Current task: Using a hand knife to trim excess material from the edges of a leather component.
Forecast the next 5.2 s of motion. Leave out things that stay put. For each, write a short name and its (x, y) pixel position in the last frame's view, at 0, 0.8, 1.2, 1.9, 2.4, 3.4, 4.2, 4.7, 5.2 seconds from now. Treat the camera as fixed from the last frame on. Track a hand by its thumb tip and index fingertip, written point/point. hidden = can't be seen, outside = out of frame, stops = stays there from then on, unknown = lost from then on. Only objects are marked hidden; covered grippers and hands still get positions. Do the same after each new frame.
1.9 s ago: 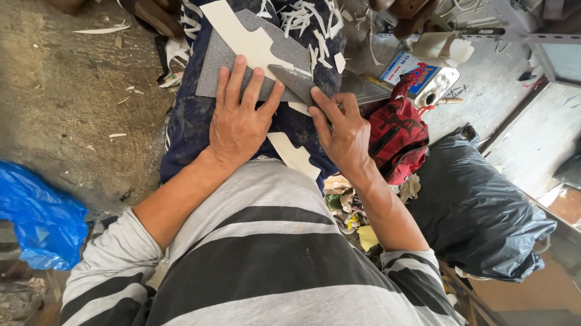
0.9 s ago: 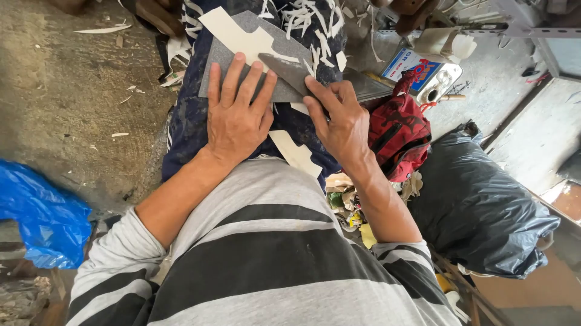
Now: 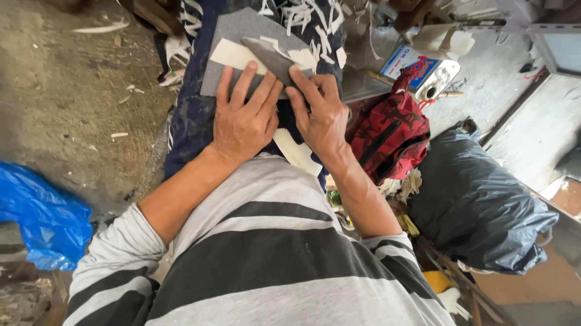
steel skiving knife: (271, 57) (287, 63) (277, 51) (297, 80) (298, 79) (277, 67) (268, 57) (298, 11) (283, 58)
cream notched leather piece: (252, 60) (248, 48) (243, 46) (263, 61) (264, 60) (266, 56) (275, 49) (277, 71) (267, 67)
left hand: (274, 99)/(280, 78) (270, 92)/(286, 70) (271, 91)/(285, 69) (266, 101)/(280, 83) (267, 101)/(280, 84) (274, 109)/(287, 85) (278, 111)/(290, 92) (271, 103)/(294, 83) (268, 100)/(287, 81)
right hand: (292, 89)/(295, 70) (303, 97)/(306, 77) (296, 83)/(297, 64) (316, 106)/(318, 87) (320, 104)/(318, 86) (300, 92)/(299, 75) (291, 87)/(290, 67) (311, 51)/(317, 28) (302, 88)/(303, 69)

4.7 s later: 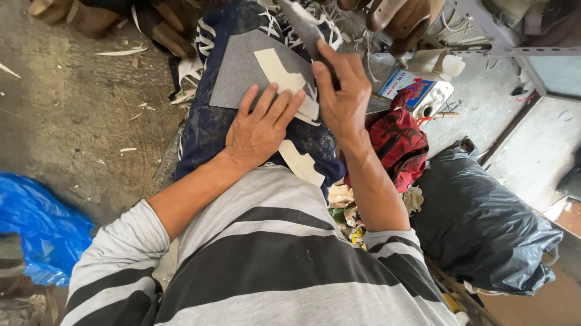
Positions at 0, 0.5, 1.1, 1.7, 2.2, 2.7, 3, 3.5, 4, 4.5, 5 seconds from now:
steel skiving knife: (307, 29) (292, 70) (387, 48) (403, 102) (390, 108) (376, 105) (343, 94) (329, 94) (309, 85) (335, 47) (311, 95)
cream notched leather piece: (286, 81) (277, 79) (299, 81) hidden hidden hidden hidden hidden hidden hidden hidden
cream notched leather piece: (301, 164) (301, 164) (301, 164) (301, 164) (304, 171) (260, 77) (234, 68) (252, 75) (252, 76) (250, 65) (264, 49)
right hand: (318, 64)/(324, 44) (309, 97)/(310, 80) (386, 86)/(393, 67) (400, 127)/(404, 115) (387, 140)/(389, 126) (376, 138)/(380, 121) (350, 124)/(358, 107) (334, 122)/(342, 104) (316, 116)/(320, 101) (340, 88)/(349, 69) (323, 123)/(328, 104)

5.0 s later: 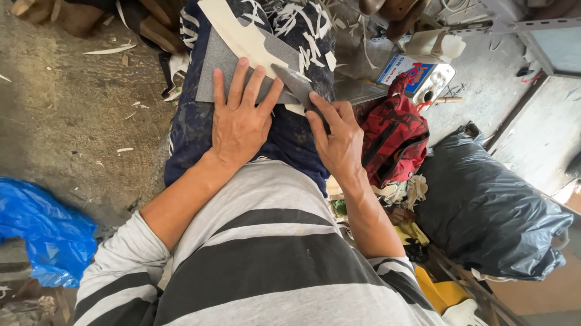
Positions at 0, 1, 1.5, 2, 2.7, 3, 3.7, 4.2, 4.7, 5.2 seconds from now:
steel skiving knife: (296, 85) (286, 77) (277, 67) (269, 64) (304, 21) (277, 65) (278, 74) (287, 77) (273, 75) (273, 77)
cream notched leather piece: (245, 41) (250, 49) (246, 45) (252, 50) (251, 54) (249, 55) (255, 60) (257, 61) (257, 62) (263, 63)
left hand: (263, 100)/(280, 81) (269, 104)/(276, 81) (266, 95)/(273, 69) (268, 96)/(274, 73) (262, 94)/(277, 68) (265, 97)/(275, 74) (258, 98)/(270, 75) (259, 99)/(272, 77) (262, 101)/(271, 80) (271, 110)/(281, 92)
right hand: (310, 114)/(314, 94) (304, 101)/(303, 83) (299, 92)/(297, 75) (290, 90)/(288, 73) (315, 65)/(320, 43) (292, 96)/(294, 79) (300, 97)/(299, 80) (309, 100)/(307, 82) (295, 97)/(294, 80) (295, 100)/(294, 83)

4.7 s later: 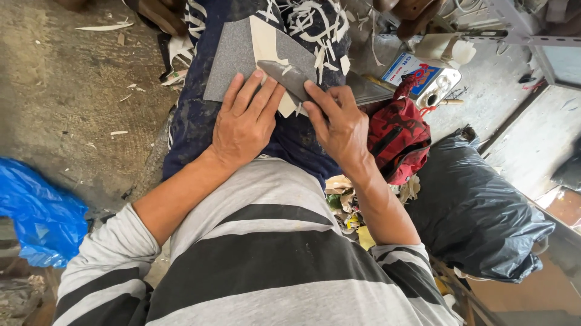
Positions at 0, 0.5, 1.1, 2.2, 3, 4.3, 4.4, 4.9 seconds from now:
steel skiving knife: (286, 78) (286, 81) (273, 61) (273, 53) (374, 91) (380, 91) (380, 91) (380, 96)
cream notched leather piece: (270, 62) (276, 64) (282, 55) (279, 83) (321, 96) outside stops
left hand: (273, 103)/(284, 83) (282, 114)/(293, 96) (279, 110)/(289, 95) (276, 98)/(291, 82) (313, 100)/(333, 88) outside outside outside
right hand: (307, 102)/(308, 85) (307, 106)/(307, 88) (291, 94)/(294, 76) (297, 81)/(297, 62) (372, 111)/(373, 98) (373, 106)/(370, 106) stops

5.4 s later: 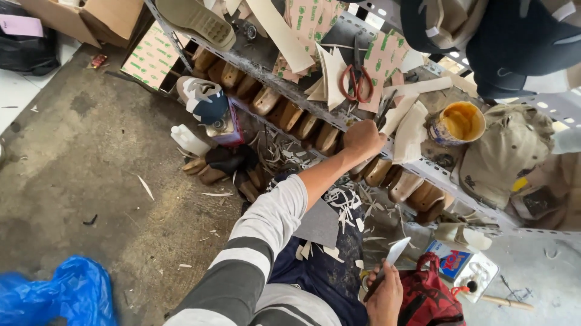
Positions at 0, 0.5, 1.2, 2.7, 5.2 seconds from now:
steel skiving knife: (392, 256) (387, 252) (394, 254) (396, 259) (403, 246)
thin metal sharpening rod: hidden hidden (392, 96) (388, 98) (377, 137)
left hand: (379, 133)/(373, 143) (379, 131)/(376, 135) (386, 110)/(387, 104) (385, 123)/(383, 119) (364, 135)/(372, 144)
right hand: (386, 261)/(382, 259) (379, 261)/(377, 263) (386, 263)/(384, 266) (388, 267)/(387, 273) (396, 252)/(403, 251)

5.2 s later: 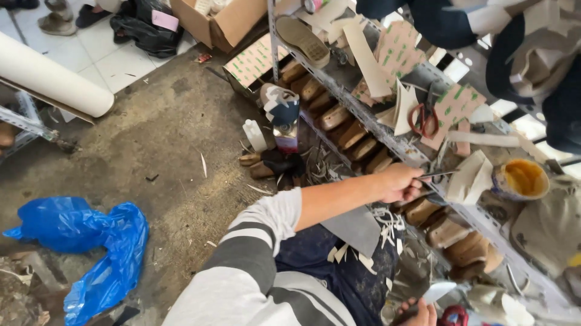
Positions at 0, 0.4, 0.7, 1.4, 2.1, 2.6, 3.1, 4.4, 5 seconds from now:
steel skiving knife: (432, 295) (446, 305) (399, 292) (391, 301) (399, 297) (378, 301) (360, 311) (428, 307) (426, 298)
thin metal sharpening rod: (436, 175) (383, 249) (368, 266) (364, 279) (371, 291) (370, 285) (370, 281) (475, 151) hidden
black metal scissors: hidden (452, 178) (452, 178) hidden hidden hidden hidden hidden (452, 165)
left hand: (423, 170)/(428, 181) (365, 240)/(360, 250) (352, 265)/(342, 259) (345, 277)/(338, 273) (348, 280)/(344, 273) (349, 276)/(346, 271) (347, 272)/(344, 268) (468, 165)/(469, 152) (436, 175)/(426, 186)
right hand: (423, 299)/(431, 301) (434, 309)/(430, 309) (395, 299)/(402, 298) (391, 310)/(397, 307) (395, 314)/(387, 319) (378, 323)/outside outside (421, 314)/(415, 321) (410, 297)/(409, 298)

